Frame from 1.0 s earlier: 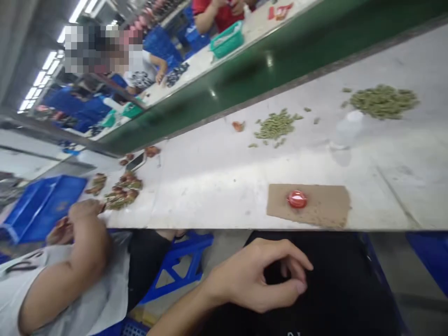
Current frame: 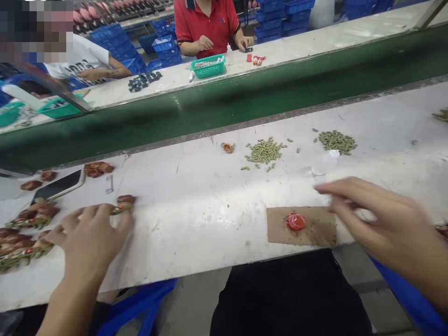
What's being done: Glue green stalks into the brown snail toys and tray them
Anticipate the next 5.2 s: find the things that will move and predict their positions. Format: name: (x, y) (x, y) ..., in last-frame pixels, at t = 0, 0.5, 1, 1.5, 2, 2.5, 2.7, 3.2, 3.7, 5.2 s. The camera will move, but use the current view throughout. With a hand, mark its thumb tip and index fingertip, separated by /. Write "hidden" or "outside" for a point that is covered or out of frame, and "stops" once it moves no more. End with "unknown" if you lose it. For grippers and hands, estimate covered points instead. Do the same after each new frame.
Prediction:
brown snail toy: (124, 203) (212, 221) (247, 243) (290, 254) (284, 252) (284, 258) (285, 258) (283, 255) (294, 250) (300, 263)
small green stalk: hidden hidden hidden (320, 248) (313, 225) (308, 224) (308, 224) (310, 223) (313, 239) (314, 248)
left hand: (142, 210)/(138, 217) (216, 221)/(214, 217) (262, 238)/(258, 225) (318, 248)/(319, 260) (302, 255)/(295, 243) (299, 255)/(298, 255) (300, 256)/(299, 254) (298, 251)/(297, 251) (307, 249)/(309, 247) (312, 264)/(316, 251)
right hand: (318, 197)/(301, 189) (274, 167)/(272, 176) (288, 199)/(282, 199) (314, 245)/(315, 240) (318, 225)/(309, 224) (318, 227)/(304, 227) (317, 229)/(302, 229) (311, 221)/(310, 222) (312, 236)/(315, 236) (311, 247)/(313, 251)

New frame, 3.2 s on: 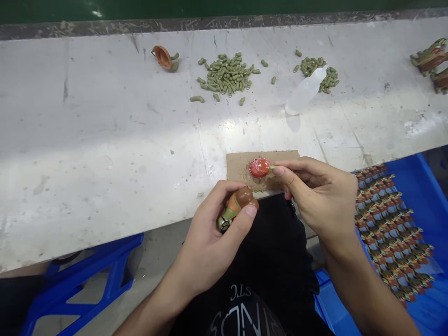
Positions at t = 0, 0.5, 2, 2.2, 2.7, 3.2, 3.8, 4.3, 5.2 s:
brown snail toy: (236, 206) (249, 200) (254, 213) (253, 208) (234, 184) (230, 184) (244, 190) (237, 195) (237, 199)
small green stalk: (272, 169) (272, 185) (272, 195) (273, 189) (239, 161) (241, 158) (253, 165) (246, 170) (242, 175)
small green stalk: hidden hidden hidden hidden hidden hidden (278, 192) (267, 189) (269, 170)
left hand: (253, 200)/(253, 200) (264, 197)/(266, 194) (268, 212)/(274, 198) (261, 209)/(271, 195) (229, 172)/(241, 171) (250, 174)/(241, 173) (269, 192)/(256, 179) (255, 192)/(248, 185) (245, 196)/(240, 187)
right hand: (272, 167)/(272, 168) (272, 182)/(276, 181) (269, 194)/(271, 198) (267, 190)/(269, 195) (331, 97)/(321, 98) (323, 92)/(318, 96) (280, 193)/(278, 197) (270, 188)/(269, 187) (277, 177)/(264, 174)

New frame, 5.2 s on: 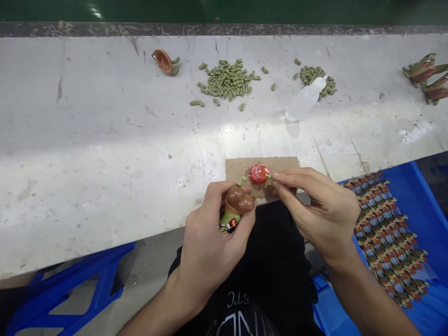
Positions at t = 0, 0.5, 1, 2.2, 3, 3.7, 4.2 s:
brown snail toy: (237, 206) (236, 205) (236, 204) (250, 209) (257, 212) (263, 225) (315, 229)
small green stalk: (242, 181) (242, 181) (241, 179) (256, 181) (270, 190) (280, 206) hidden
small green stalk: (270, 177) (272, 176) (276, 177) (299, 197) (282, 204) (288, 217) hidden
left hand: (245, 203)/(241, 194) (245, 202)/(241, 193) (245, 201)/(240, 192) (264, 216)/(270, 212) (274, 216)/(272, 215) (283, 234)/(281, 218) (339, 234)/(324, 243)
right hand: (278, 184)/(265, 181) (275, 177)/(274, 178) (280, 178)/(280, 181) (293, 191)/(294, 193) (280, 203)/(284, 205) (287, 215)/(284, 224) (335, 241)/(317, 219)

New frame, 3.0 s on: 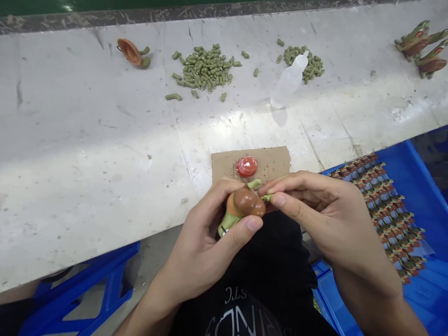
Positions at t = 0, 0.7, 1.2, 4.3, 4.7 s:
brown snail toy: (242, 208) (248, 222) (306, 220) hidden hidden
small green stalk: (254, 184) (265, 200) hidden hidden hidden
small green stalk: (266, 198) (273, 210) hidden hidden hidden
left hand: (259, 211)/(257, 210) (270, 229)/(266, 213) (329, 223)/(316, 233) unknown
right hand: (264, 197)/(268, 199) (272, 209)/(269, 219) (326, 230)/(306, 209) unknown

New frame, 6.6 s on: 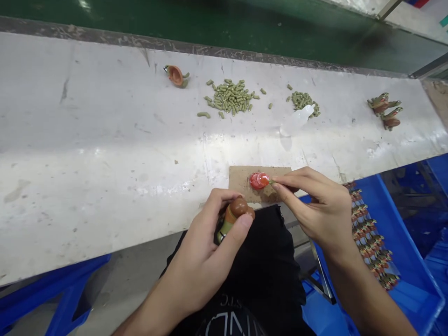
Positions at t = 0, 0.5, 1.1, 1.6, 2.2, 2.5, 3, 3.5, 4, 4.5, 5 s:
brown snail toy: (234, 216) (233, 216) (234, 215) (245, 213) (252, 212) (252, 218) (237, 193) (228, 197) (227, 202) (254, 204) (243, 205)
small green stalk: (270, 182) (270, 183) (273, 181) (280, 189) (272, 197) (270, 203) (242, 173) (232, 179) (234, 178) (266, 183) (250, 181)
small green stalk: hidden hidden hidden hidden hidden hidden hidden hidden hidden (287, 210) (276, 211)
left hand: (244, 210)/(242, 207) (246, 208)/(246, 206) (247, 207)/(248, 205) (257, 208)/(261, 202) (269, 208)/(264, 202) (270, 214)/(264, 206) (236, 180)/(235, 184) (227, 176)/(223, 187) (253, 193)/(232, 186) (282, 205)/(267, 193) (270, 203)/(257, 200)
right hand: (277, 183)/(270, 183) (276, 186)/(267, 184) (273, 182)/(272, 183) (278, 188)/(279, 189) (269, 197)/(270, 195) (267, 201)/(268, 201) (342, 119)/(331, 123) (301, 121)/(295, 120) (314, 146)/(312, 138) (283, 210)/(297, 208) (271, 216)/(275, 212)

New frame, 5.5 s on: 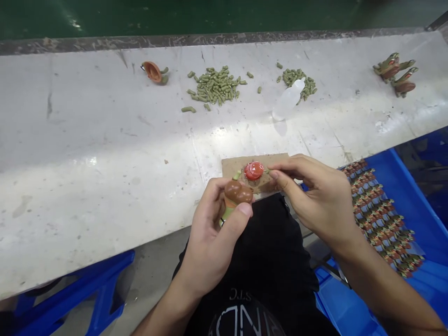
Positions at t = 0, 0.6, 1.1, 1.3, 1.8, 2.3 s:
brown snail toy: (236, 197) (234, 196) (234, 197) (239, 194) (247, 198) (250, 203)
small green stalk: (237, 175) (235, 174) (232, 176) (239, 173) (249, 177) (255, 182)
small green stalk: (267, 171) (263, 173) (269, 169) (272, 174) (269, 186) (267, 191)
left hand: (247, 198)/(246, 193) (246, 195)/(243, 192) (248, 196)/(243, 194) (255, 194)/(253, 192) (266, 199)/(264, 203) (268, 205)/(266, 199)
right hand: (274, 171)/(262, 176) (272, 175)/(257, 179) (269, 165)/(271, 171) (269, 170)/(272, 176) (266, 180)/(271, 185) (264, 191)/(265, 190)

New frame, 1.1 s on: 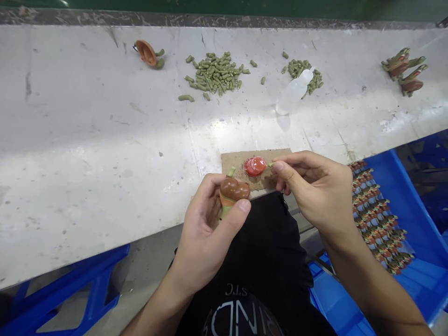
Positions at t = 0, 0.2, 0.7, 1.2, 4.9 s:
brown snail toy: (233, 194) (239, 192) (247, 196) (250, 201) hidden
small green stalk: (231, 172) (239, 169) (250, 173) (255, 179) hidden
small green stalk: (271, 166) (275, 171) (271, 184) (269, 189) hidden
left hand: (249, 194)/(243, 191) (255, 192)/(254, 189) (267, 197)/(265, 201) (269, 203)/(267, 198) unknown
right hand: (271, 162)/(273, 168) (271, 166)/(274, 173) (268, 177)/(273, 183) (265, 188)/(267, 188) (58, 314)/(25, 301)

